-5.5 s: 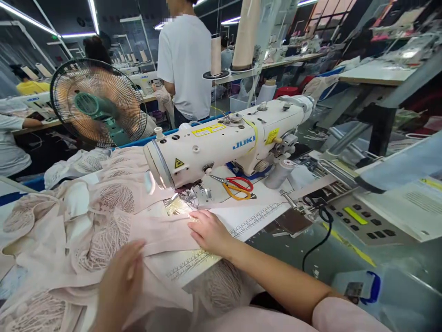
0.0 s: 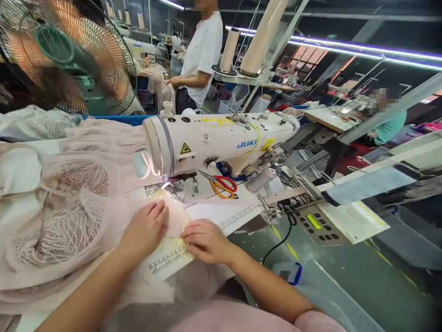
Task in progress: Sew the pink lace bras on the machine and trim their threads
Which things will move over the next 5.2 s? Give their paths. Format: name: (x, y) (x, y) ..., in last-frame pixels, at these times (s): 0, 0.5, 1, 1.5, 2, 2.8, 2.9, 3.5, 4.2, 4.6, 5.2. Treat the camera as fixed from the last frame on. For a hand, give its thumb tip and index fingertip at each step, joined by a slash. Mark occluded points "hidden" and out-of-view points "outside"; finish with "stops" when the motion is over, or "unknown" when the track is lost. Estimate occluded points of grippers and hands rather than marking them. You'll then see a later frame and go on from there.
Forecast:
pink lace bra: (73, 231) (74, 232) (83, 229) (80, 229) (87, 224) (97, 211) (98, 210) (87, 217) (77, 219) (76, 218) (84, 213)
left hand: (164, 220)/(167, 207) (165, 222)/(168, 208) (170, 216)/(169, 204) (171, 207)/(168, 194) (166, 206)/(169, 197) (168, 212)/(174, 203) (167, 212)/(174, 203) (153, 215)/(168, 209) (148, 212)/(166, 205) (145, 209)/(166, 204) (143, 202)/(161, 200)

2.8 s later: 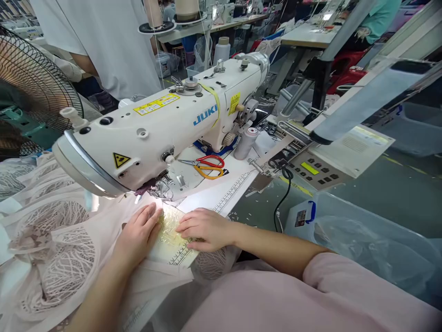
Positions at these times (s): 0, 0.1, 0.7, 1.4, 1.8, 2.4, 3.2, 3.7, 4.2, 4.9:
pink lace bra: (73, 263) (73, 262) (66, 273) (59, 278) (58, 277) (72, 263) (74, 271) (67, 287) (93, 269) (78, 270)
left hand: (158, 223)/(162, 211) (157, 223)/(162, 211) (144, 232)/(159, 218) (139, 231)/(157, 215) (135, 229)/(156, 214) (131, 223)/(150, 212) (95, 293)/(98, 266) unknown
right hand: (185, 248)/(183, 240) (185, 248)/(183, 240) (186, 251)/(182, 243) (186, 251)/(182, 244) (187, 251)/(184, 245) (187, 253)/(184, 245) (177, 266)/(171, 258) (183, 239)/(181, 240) (162, 212)/(161, 214) (153, 240)/(152, 234)

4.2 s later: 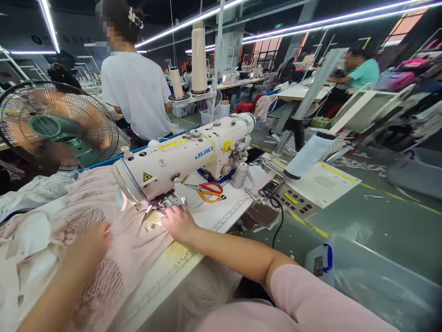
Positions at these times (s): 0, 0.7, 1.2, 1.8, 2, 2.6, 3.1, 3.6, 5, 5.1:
pink lace bra: (107, 263) (97, 261) (95, 265) (95, 262) (96, 261) (93, 263) (90, 263) (93, 259) (101, 236) (100, 237)
right hand: (167, 225)/(166, 227) (156, 249)/(155, 245) (176, 261)/(171, 249) (176, 262)/(169, 248) (176, 263)/(169, 249) (176, 263)/(169, 249) (176, 263)/(169, 249) (176, 264)/(170, 249) (169, 252)/(175, 247) (169, 252)/(175, 247)

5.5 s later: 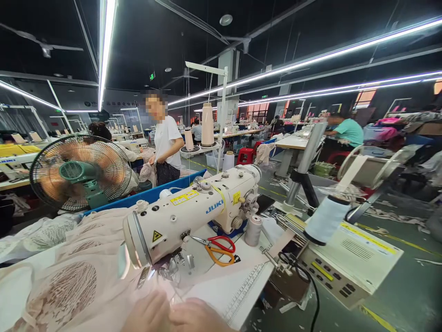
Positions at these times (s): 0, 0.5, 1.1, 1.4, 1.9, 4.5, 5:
pink lace bra: (86, 307) (90, 303) outside outside outside (84, 305) (81, 300)
right hand: outside outside outside outside/(167, 315) outside/(165, 310) (161, 320)/(162, 309) unknown

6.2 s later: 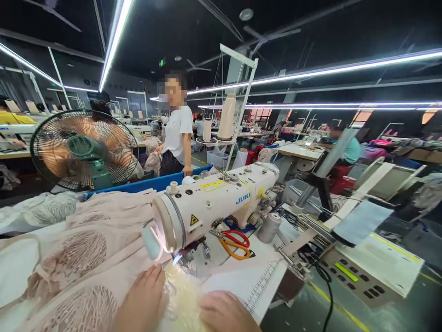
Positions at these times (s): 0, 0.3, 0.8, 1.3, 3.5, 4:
pink lace bra: (86, 290) (94, 291) (89, 300) (69, 321) (202, 271) (202, 271)
right hand: outside/(201, 319) outside/(201, 319) outside/(201, 320) outside/(200, 321) (255, 320)/(288, 328) (191, 301)/(196, 307)

